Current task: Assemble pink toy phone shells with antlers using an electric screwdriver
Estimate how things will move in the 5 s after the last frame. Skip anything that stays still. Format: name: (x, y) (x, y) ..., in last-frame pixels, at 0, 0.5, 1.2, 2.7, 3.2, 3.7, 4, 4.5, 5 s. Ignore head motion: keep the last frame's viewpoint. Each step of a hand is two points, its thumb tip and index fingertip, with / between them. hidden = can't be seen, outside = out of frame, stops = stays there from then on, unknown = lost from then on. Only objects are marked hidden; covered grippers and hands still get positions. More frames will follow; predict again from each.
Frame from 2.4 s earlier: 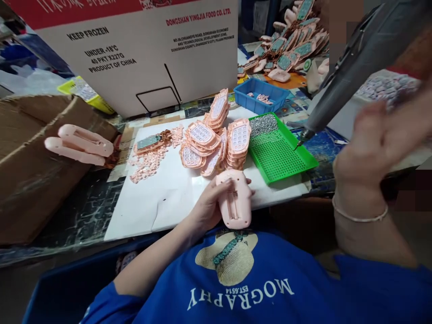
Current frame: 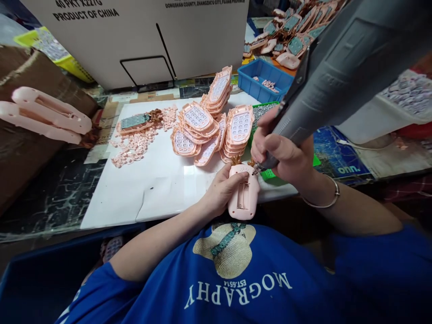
gray electric screwdriver: hidden (342, 56) (352, 62) hidden (347, 48) (347, 50) (346, 78) hidden hidden
pink toy phone with antlers: (244, 192) (245, 192) (245, 190) (246, 194) (237, 201) (235, 196) (213, 162) (213, 165) (217, 166)
left hand: (251, 172)/(246, 165) (251, 180)/(246, 169) (252, 181)/(248, 168) (251, 182)/(249, 168) (239, 205)/(247, 193) (232, 204)/(250, 190) (211, 160)/(219, 148) (212, 163)/(215, 147) (220, 161)/(221, 147)

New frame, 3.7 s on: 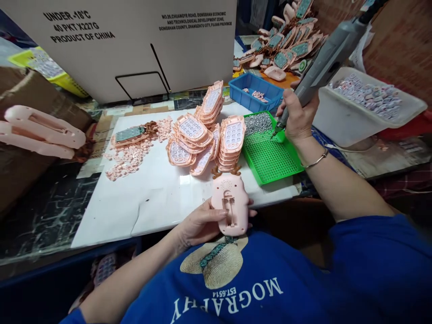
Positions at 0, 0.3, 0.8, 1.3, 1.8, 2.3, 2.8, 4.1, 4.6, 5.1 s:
gray electric screwdriver: (321, 68) (316, 98) (273, 136) (297, 111) (326, 68) (324, 68) (278, 139) hidden hidden hidden
pink toy phone with antlers: (230, 204) (207, 172) (207, 175) (212, 175) (207, 168) (210, 169) (208, 174) (198, 184) (195, 193) (196, 205)
left hand: (228, 213)/(245, 198) (205, 171)/(213, 158) (206, 173)/(209, 157) (214, 171)/(215, 157) (213, 169)/(212, 155) (215, 169)/(214, 156) (211, 167)/(213, 155) (191, 163)/(221, 160) (198, 208)/(201, 183) (201, 221)/(199, 195)
right hand: (283, 90)/(293, 86) (318, 68)/(305, 68) (245, 147)/(242, 116) (247, 162)/(240, 140) (287, 88)/(298, 86) (287, 88)/(296, 87) unknown

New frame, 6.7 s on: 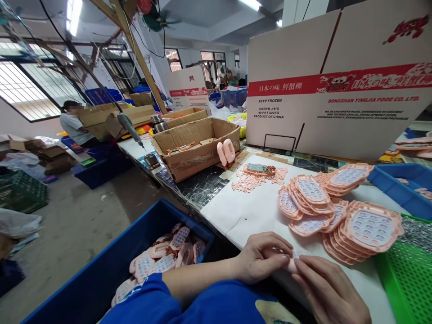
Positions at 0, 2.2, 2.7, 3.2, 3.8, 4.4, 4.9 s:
pink toy phone with antlers: (290, 262) (278, 250) (262, 255) (144, 252) hidden hidden hidden
pink antlered shell with circuit board: (229, 150) (229, 150) (229, 150) (229, 150) (229, 150) (236, 154) (286, 245)
pink antlered shell with circuit board: (221, 154) (221, 154) (221, 154) (221, 154) (221, 152) (224, 157) (266, 248)
left hand: (290, 261)/(294, 257) (287, 264)/(288, 238) (254, 249)/(264, 236) (179, 208)/(181, 208) (232, 161)/(225, 156) (233, 160)/(226, 153) (259, 241)/(271, 236)

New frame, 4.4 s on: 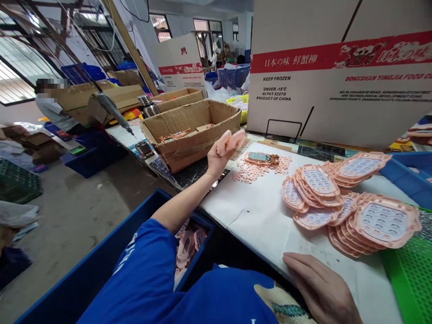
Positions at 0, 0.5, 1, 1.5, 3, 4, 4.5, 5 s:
pink antlered shell with circuit board: (236, 141) (292, 239) (334, 249) (348, 178) (306, 188) (318, 234) (311, 282) (306, 251)
pink antlered shell with circuit board: (223, 144) (271, 243) (226, 187) stops
left hand: (234, 148)/(226, 140) (263, 234)/(275, 229) (218, 187)/(231, 180) (252, 212)/(272, 202) (292, 202)/(300, 187) (319, 266)/(323, 221) (319, 287)/(328, 283) (305, 245)/(305, 226)
right hand: (296, 272)/(283, 260) (293, 227)/(274, 221) (363, 251)/(315, 235) (340, 191)/(353, 163) (302, 197)/(307, 175) (316, 257)/(327, 224) (326, 266)/(314, 257) (322, 268)/(313, 250)

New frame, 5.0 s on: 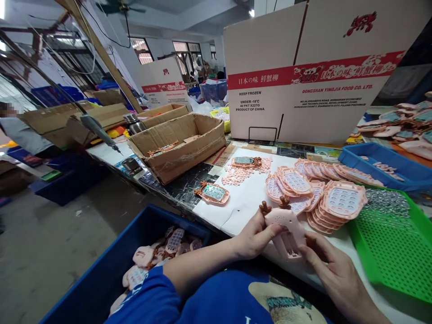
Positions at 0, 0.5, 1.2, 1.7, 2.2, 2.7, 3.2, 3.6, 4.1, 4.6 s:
pink antlered shell with circuit board: (287, 234) (292, 228) (284, 240) (295, 260) (306, 268) (344, 268) (341, 263) stops
left hand: (283, 227)/(286, 214) (283, 224)/(286, 208) (287, 228)/(292, 222) (308, 259)/(309, 243) (319, 272)/(318, 259) (364, 257)/(355, 250) (358, 252)/(348, 242) (357, 251)/(347, 241) (354, 253)/(348, 243) (356, 254)/(350, 244)
right hand: (301, 246)/(295, 235) (302, 245)/(300, 228) (312, 245)/(312, 227) (314, 252)/(311, 240) outside outside outside outside outside outside

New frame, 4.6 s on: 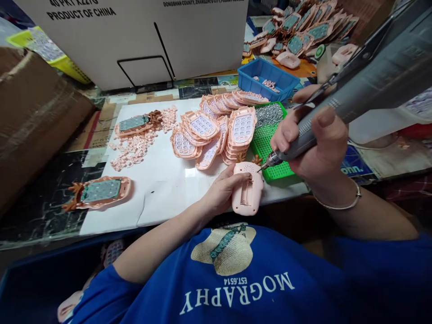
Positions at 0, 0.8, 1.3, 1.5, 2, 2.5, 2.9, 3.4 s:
gray electric screwdriver: (351, 95) (381, 63) (367, 51) (365, 53) (360, 54) (369, 47) (367, 89) (319, 89)
right hand: (317, 108)/(298, 98) (329, 91)/(308, 86) (318, 71)/(328, 73) (318, 72)/(327, 74) (316, 74)/(322, 74) (319, 68)/(328, 71) (361, 71)/(330, 67) (275, 121)/(266, 113)

